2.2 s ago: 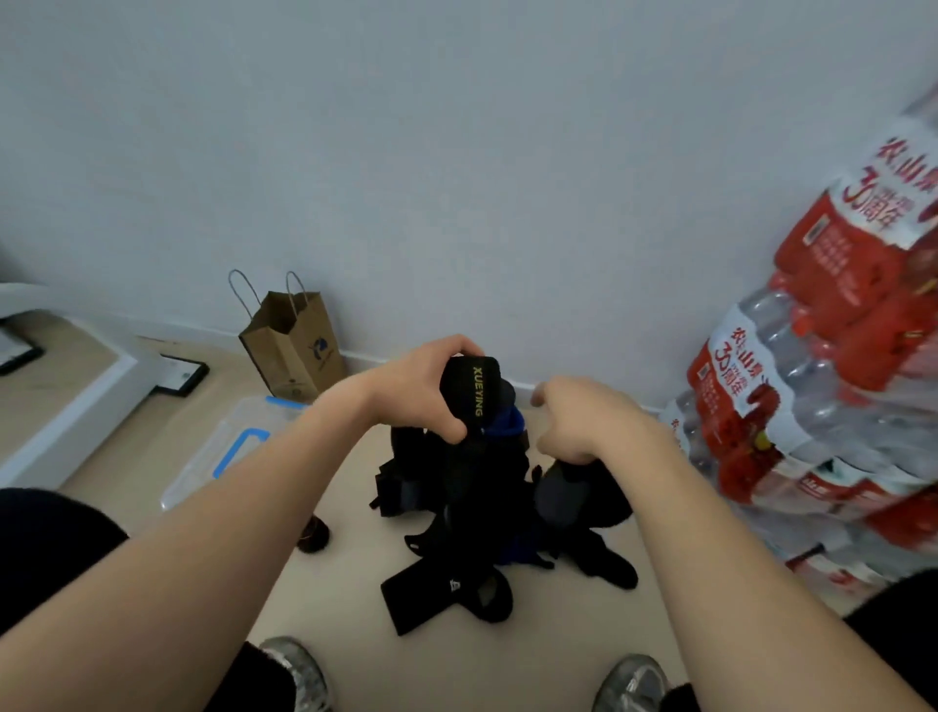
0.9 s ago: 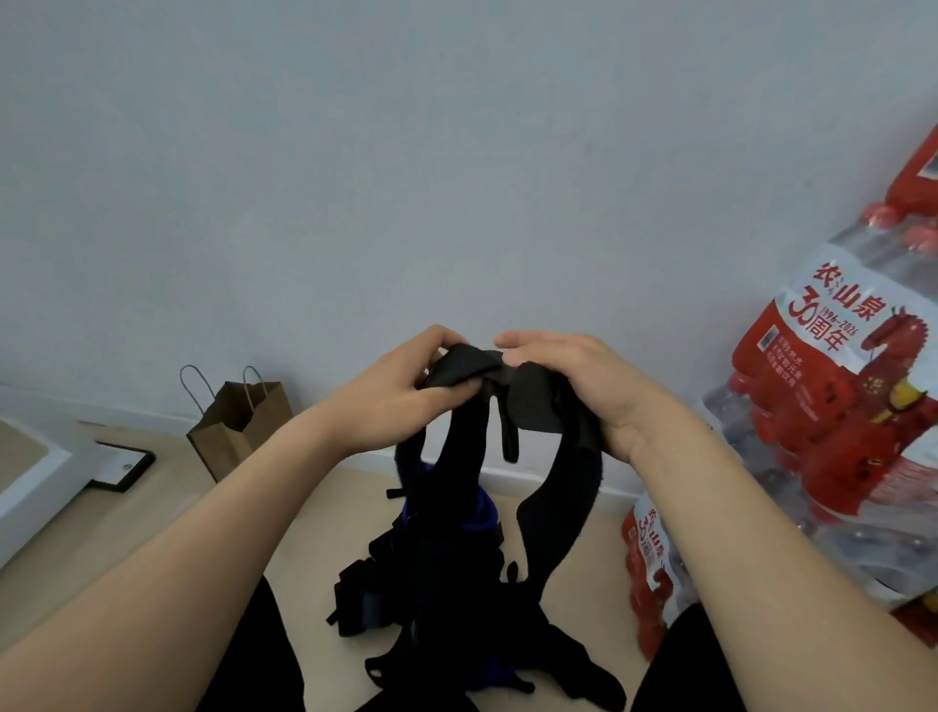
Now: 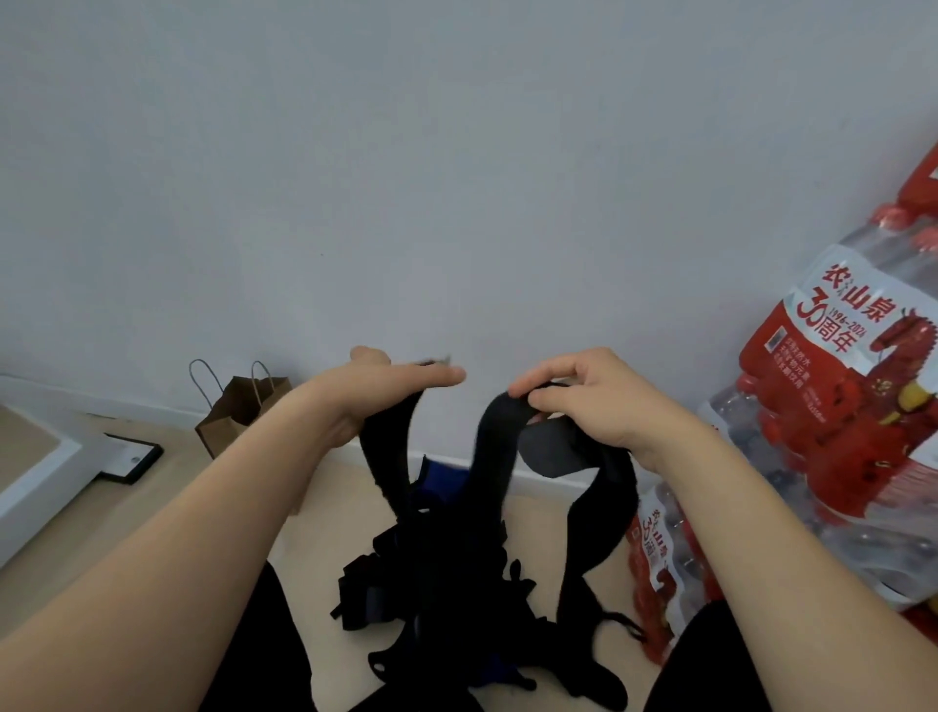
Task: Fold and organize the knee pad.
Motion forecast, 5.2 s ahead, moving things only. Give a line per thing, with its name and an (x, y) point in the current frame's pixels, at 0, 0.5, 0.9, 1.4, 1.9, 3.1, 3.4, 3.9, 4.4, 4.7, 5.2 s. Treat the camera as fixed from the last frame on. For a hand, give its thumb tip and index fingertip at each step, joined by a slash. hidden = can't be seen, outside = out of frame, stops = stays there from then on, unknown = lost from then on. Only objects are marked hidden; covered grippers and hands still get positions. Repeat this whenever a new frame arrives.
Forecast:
black XUEYING elastic wrap: (513, 433) (541, 428) (560, 415) (558, 470) (550, 479) (566, 489) (563, 500) (551, 654) (491, 667) outside outside
left hand: (468, 368)/(387, 367) (476, 392)/(515, 373) (536, 389)/(556, 398) (539, 463)/(566, 468) (531, 451)/(537, 448) (488, 464)/(528, 465) (475, 556)/(485, 569) outside outside (450, 564)/(467, 566) (461, 663)/(464, 645)
right hand: (535, 402)/(512, 397) (539, 357)/(549, 364) (579, 358)/(584, 337) (589, 380)/(573, 353) (525, 410)/(523, 401) (553, 460)/(542, 487) (638, 527)/(613, 537) (598, 502)/(582, 475) (513, 593)/(512, 561) (520, 554)/(517, 538) (609, 607)/(604, 612)

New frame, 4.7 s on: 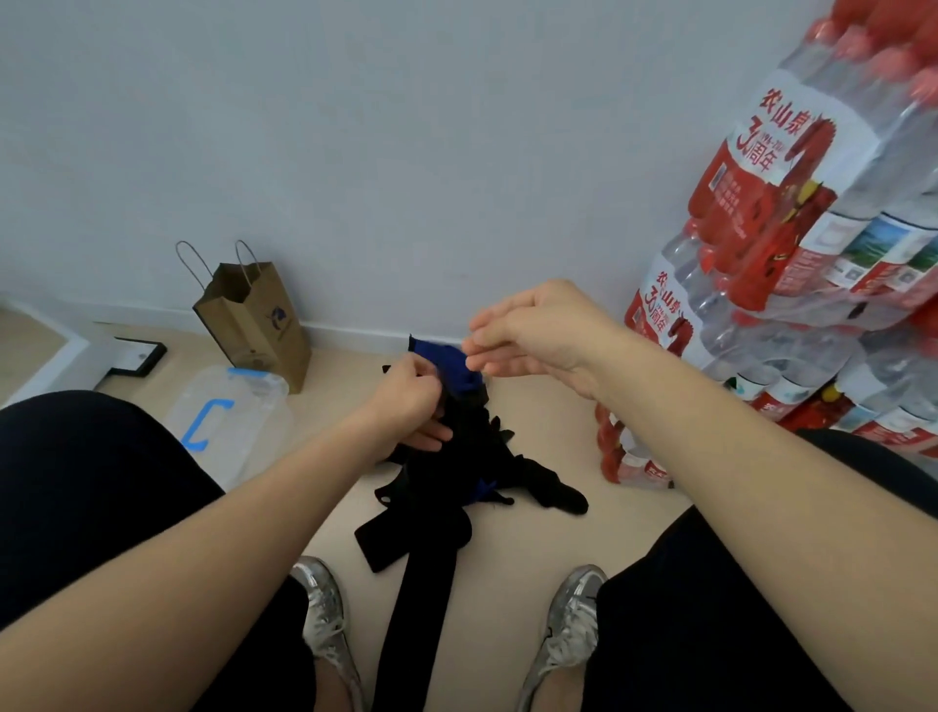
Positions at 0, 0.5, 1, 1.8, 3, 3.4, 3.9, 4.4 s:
black XUEYING elastic wrap: (440, 492) (443, 510) (450, 509) (491, 354) (484, 312) (486, 301) (477, 298) (475, 289)
left hand: (429, 384)/(444, 385) (447, 474)/(449, 464) (448, 478)/(458, 468) (486, 266)/(515, 266) (488, 242)/(493, 220) (476, 230)/(475, 226) (470, 240)/(475, 213) (469, 212)/(471, 214)
right hand: (479, 347)/(477, 336) (562, 410)/(556, 409) (542, 422)/(532, 420) (511, 259)/(545, 277) (517, 250)/(509, 257) (513, 222)/(497, 208) (500, 228)/(494, 204) (488, 230)/(486, 212)

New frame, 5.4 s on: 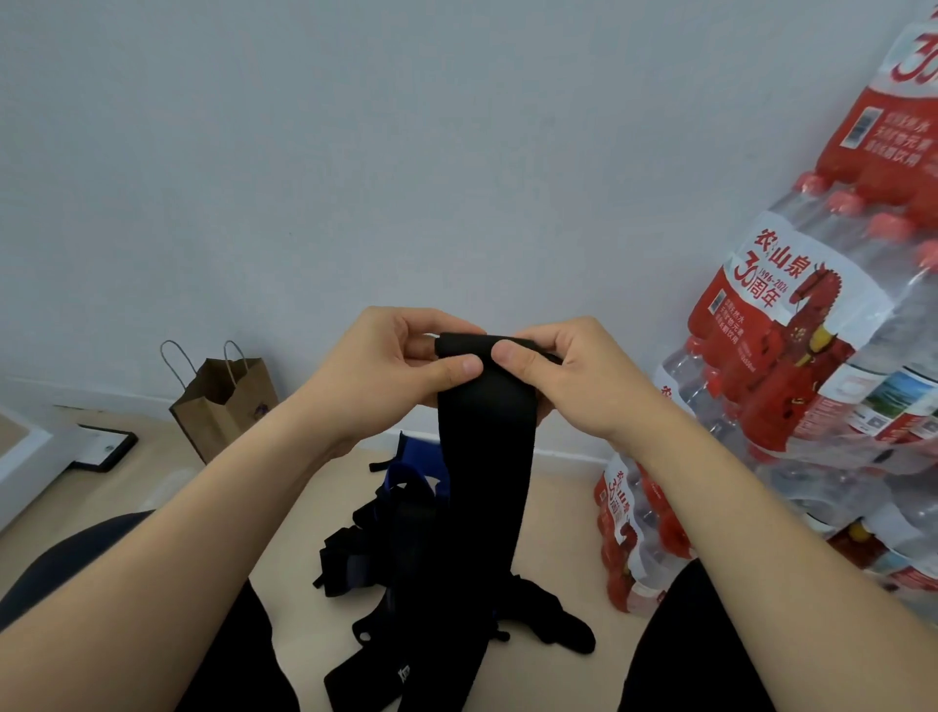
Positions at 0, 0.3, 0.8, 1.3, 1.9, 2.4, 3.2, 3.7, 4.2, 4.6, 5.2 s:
black XUEYING elastic wrap: (487, 426) (469, 424) (479, 419) (474, 423) (488, 431) (483, 440) (472, 444) (486, 427) (480, 419) (486, 409) (476, 402)
left hand: (468, 362)/(481, 343) (463, 364)/(475, 351) (453, 327)/(486, 339) (453, 325)/(475, 340) (482, 362)/(483, 353) (474, 379)/(482, 363) (470, 366)/(488, 382) (470, 363)/(492, 362) (472, 350)/(471, 347) (485, 365)/(496, 334) (473, 341)/(482, 345)
right hand: (501, 347)/(488, 363) (487, 366)/(488, 355) (507, 350)/(500, 367) (501, 351)/(474, 347) (499, 362)/(498, 370) (497, 370)/(496, 390) (490, 387)/(488, 367) (498, 374)/(512, 361) (507, 326)/(513, 364) (497, 338)/(505, 323) (501, 332)/(502, 339)

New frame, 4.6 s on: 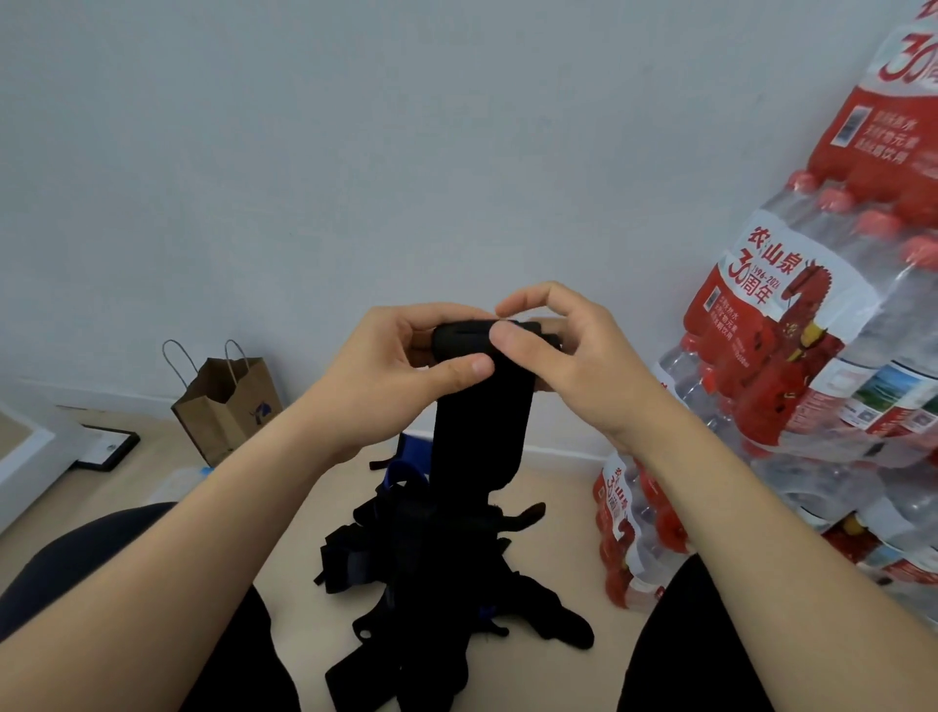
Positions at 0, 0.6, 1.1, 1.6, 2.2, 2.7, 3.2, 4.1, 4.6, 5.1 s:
black XUEYING elastic wrap: (482, 404) (473, 396) (467, 378) (470, 380) (459, 376) (437, 367) (452, 376) (459, 367) (452, 352) (457, 361)
left hand: (480, 360)/(491, 330) (469, 337)/(478, 341) (463, 321)/(480, 318) (468, 329)/(479, 322) (460, 341)/(462, 301) (442, 312)/(439, 298) (462, 334)/(467, 299) (457, 344)/(454, 306) (463, 350)/(452, 302) (458, 330)/(459, 315)
right hand: (493, 334)/(501, 319) (496, 328)/(498, 335) (500, 329)/(509, 315) (495, 343)/(498, 312) (493, 320)/(479, 313) (451, 383)/(459, 356) (471, 348)/(495, 307) (479, 323)/(479, 301) (482, 312)/(480, 291) (487, 310)/(485, 304)

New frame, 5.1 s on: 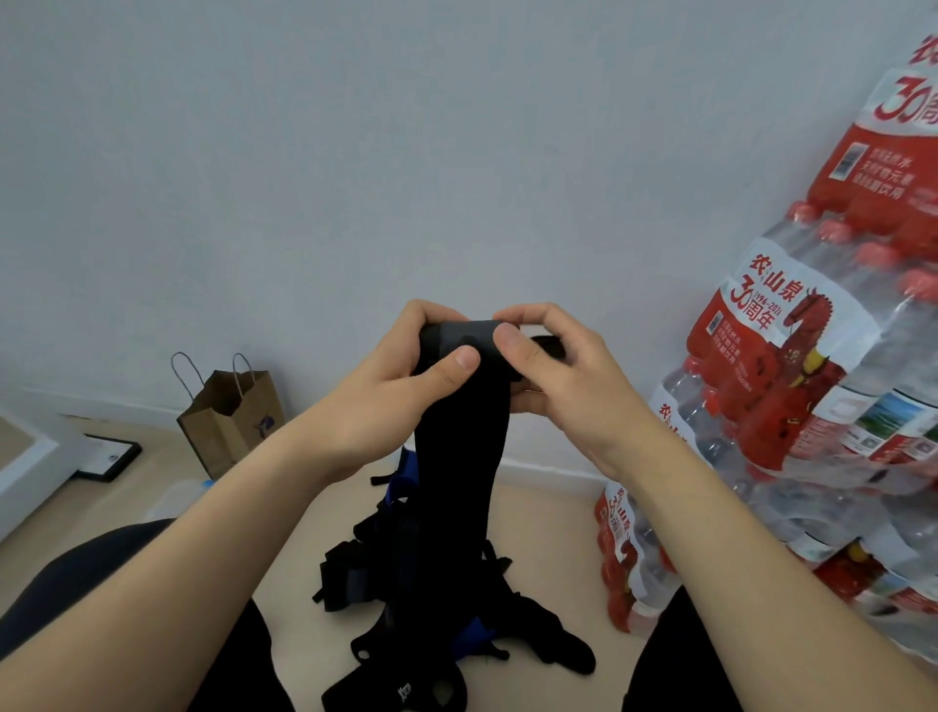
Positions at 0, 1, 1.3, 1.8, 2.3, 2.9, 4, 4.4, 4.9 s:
black XUEYING elastic wrap: (467, 382) (476, 388) (472, 388) (464, 391) (462, 397) (457, 391) (474, 385) (489, 353) (493, 372)
left hand: (469, 352)/(470, 337) (476, 341)/(474, 320) (472, 381)/(472, 332) (473, 369)/(470, 328) (455, 343)/(470, 325) (415, 340)/(457, 327) (463, 417)/(456, 341) (510, 426)/(456, 313) (494, 418)/(470, 298)
right hand: (497, 333)/(495, 327) (501, 346)/(495, 333) (502, 343)/(496, 348) (498, 330)/(485, 351) (484, 350)/(487, 340) (493, 405)/(462, 345) (487, 363)/(471, 361) (502, 342)/(504, 330) (500, 346)/(468, 363)

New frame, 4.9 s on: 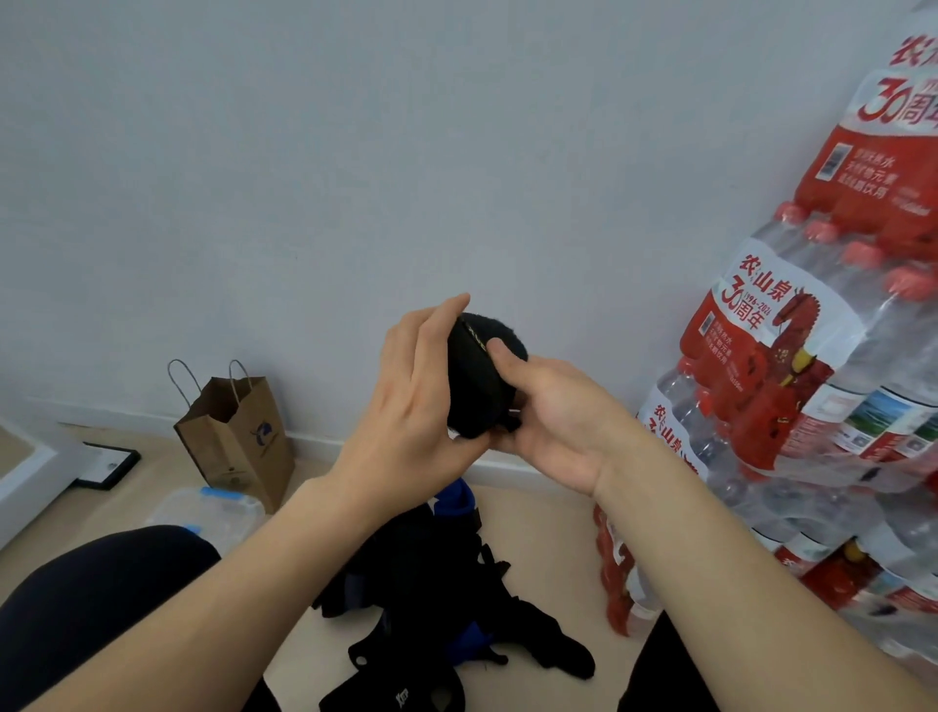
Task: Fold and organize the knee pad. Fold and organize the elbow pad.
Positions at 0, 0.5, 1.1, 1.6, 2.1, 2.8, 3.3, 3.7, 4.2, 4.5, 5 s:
black XUEYING elastic wrap: (481, 374) (482, 390) (406, 418) (381, 452) (302, 603) (247, 681) (229, 691) stops
black XTEP support pad: (387, 693) (387, 693) (387, 693) (387, 693) (387, 693) (387, 693) (379, 681) (421, 590) (417, 685) (393, 704) (406, 673)
left hand: (483, 420)/(457, 302) (475, 388)/(470, 371) (409, 459)/(410, 359) (399, 469)/(403, 437) (324, 625)/(299, 586) (219, 677)/outside outside (367, 635)/(386, 646) (394, 602)/(411, 620) (329, 592)/(350, 594) (302, 614)/(301, 628)
right hand: (488, 349)/(458, 366) (495, 344)/(487, 381) (422, 401)/(422, 387) (385, 432)/(401, 444) (443, 600)/(444, 593) outside (409, 669)/(412, 670) (434, 562)/(421, 550) (414, 677)/(409, 649) outside (468, 638)/(493, 639)

